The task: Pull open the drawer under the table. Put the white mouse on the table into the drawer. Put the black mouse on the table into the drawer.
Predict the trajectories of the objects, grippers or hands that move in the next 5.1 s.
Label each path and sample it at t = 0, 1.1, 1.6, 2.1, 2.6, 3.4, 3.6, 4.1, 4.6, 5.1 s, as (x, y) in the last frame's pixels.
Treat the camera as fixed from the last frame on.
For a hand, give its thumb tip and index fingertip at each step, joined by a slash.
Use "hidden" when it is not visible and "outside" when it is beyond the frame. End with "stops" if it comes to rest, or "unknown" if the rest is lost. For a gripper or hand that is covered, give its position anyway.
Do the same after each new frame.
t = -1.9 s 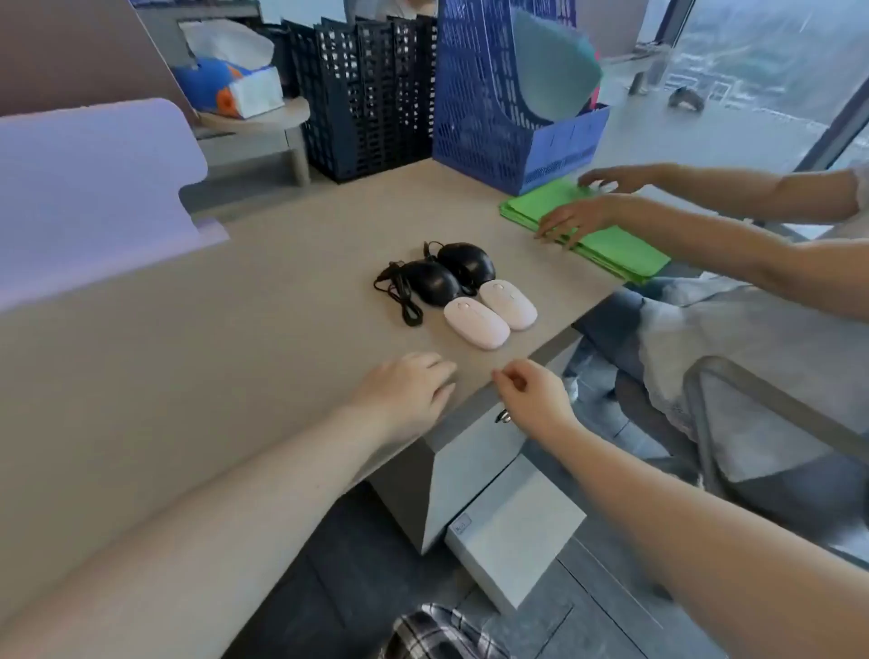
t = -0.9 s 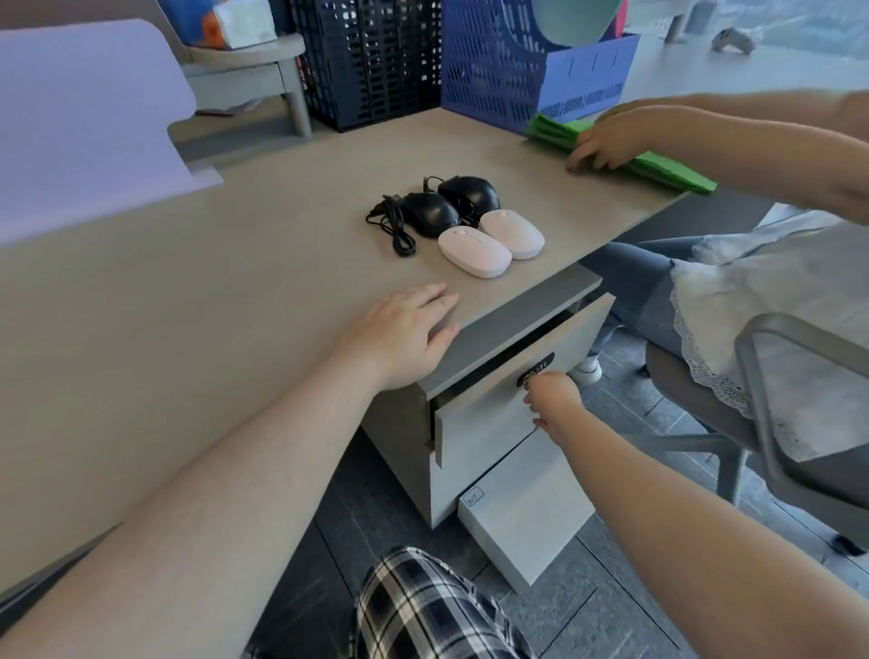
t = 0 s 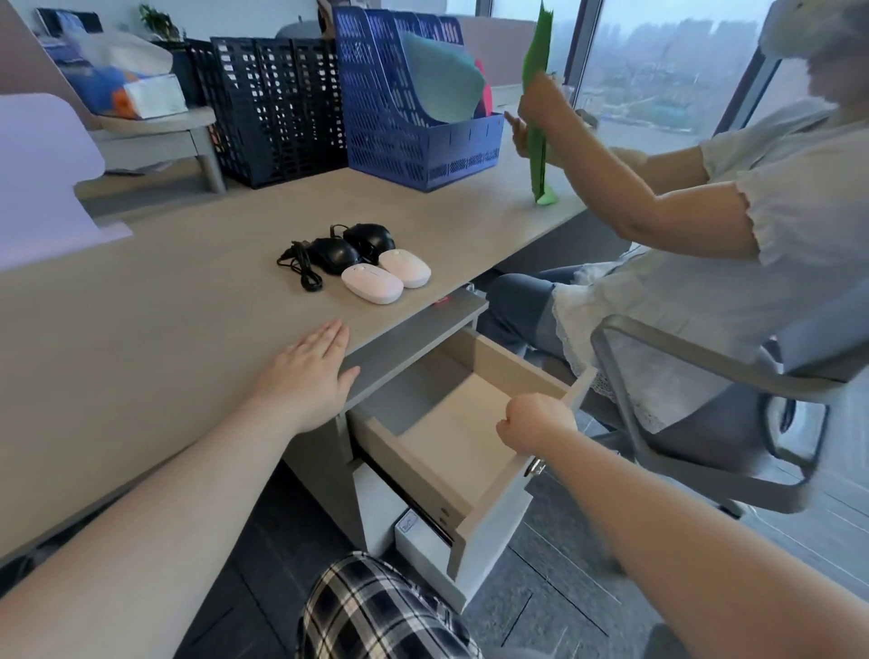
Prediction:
light wooden drawer: (468, 442) (495, 467) stops
pinkish white wireless mouse: (372, 283) (372, 283) (376, 281) (408, 305) (460, 405) (438, 421) (438, 418) (420, 412) stops
white wireless mouse: (405, 268) (405, 268) (400, 261) (453, 300) (490, 401) (450, 398) stops
left hand: (355, 360)/(343, 319) (373, 312)/(351, 288) (407, 288)/(361, 263) (436, 314)/(383, 275) (479, 417)/(437, 364) (444, 438)/(418, 397) (453, 436)/(418, 386) (438, 308)/(429, 314) (364, 278)/(321, 240) (353, 264)/(341, 247)
right hand: (509, 419)/(523, 435) (477, 336)/(485, 357) (393, 264)/(412, 247) (444, 310)/(467, 307) (485, 409)/(502, 405) (443, 408)/(458, 399) (445, 397)/(463, 388) (443, 289)/(453, 310) (371, 250)/(390, 226) (355, 249)/(364, 222)

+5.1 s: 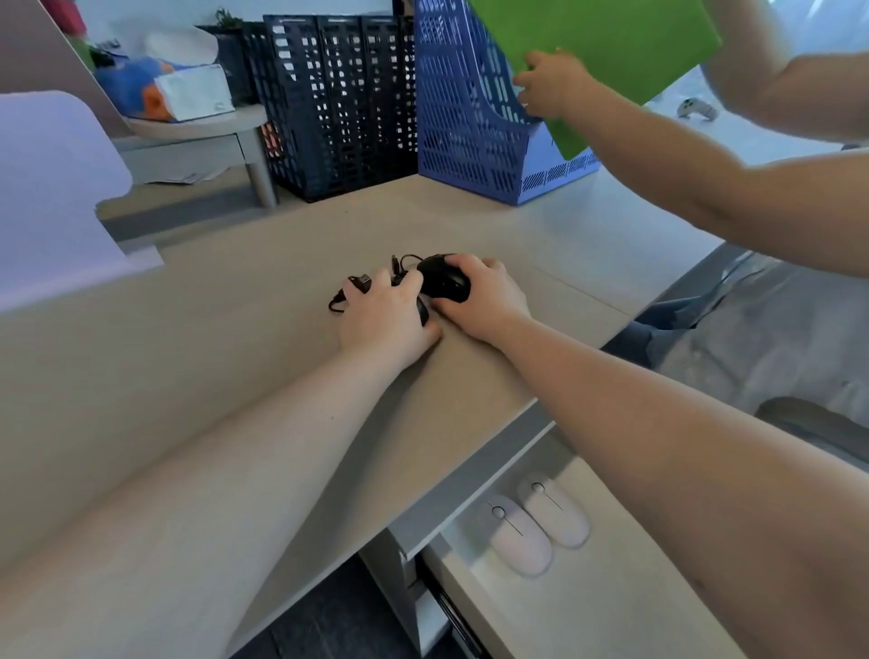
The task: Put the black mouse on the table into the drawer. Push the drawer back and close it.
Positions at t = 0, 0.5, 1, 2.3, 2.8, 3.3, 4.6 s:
light wooden drawer: (591, 584) (591, 584) (591, 584) (591, 584) (591, 584) (591, 584) (569, 554)
black wired mouse: (403, 304) (417, 346) (515, 455) (550, 601) (561, 609) (604, 649) (520, 570)
black wired mouse: (445, 279) (492, 306) (663, 416) (631, 582) (635, 585) (656, 601) (572, 540)
left hand: (431, 319)/(415, 292) (451, 367)/(432, 337) (568, 507)/(538, 470) (616, 651)/(600, 610) (651, 640)/(604, 604) (610, 601)/(586, 568) (508, 398)/(473, 347)
right hand: (435, 295)/(446, 256) (486, 318)/(502, 278) (662, 442)/(670, 377) (625, 619)/(616, 546) (632, 611)/(616, 545) (649, 574)/(638, 545) (721, 531)/(729, 519)

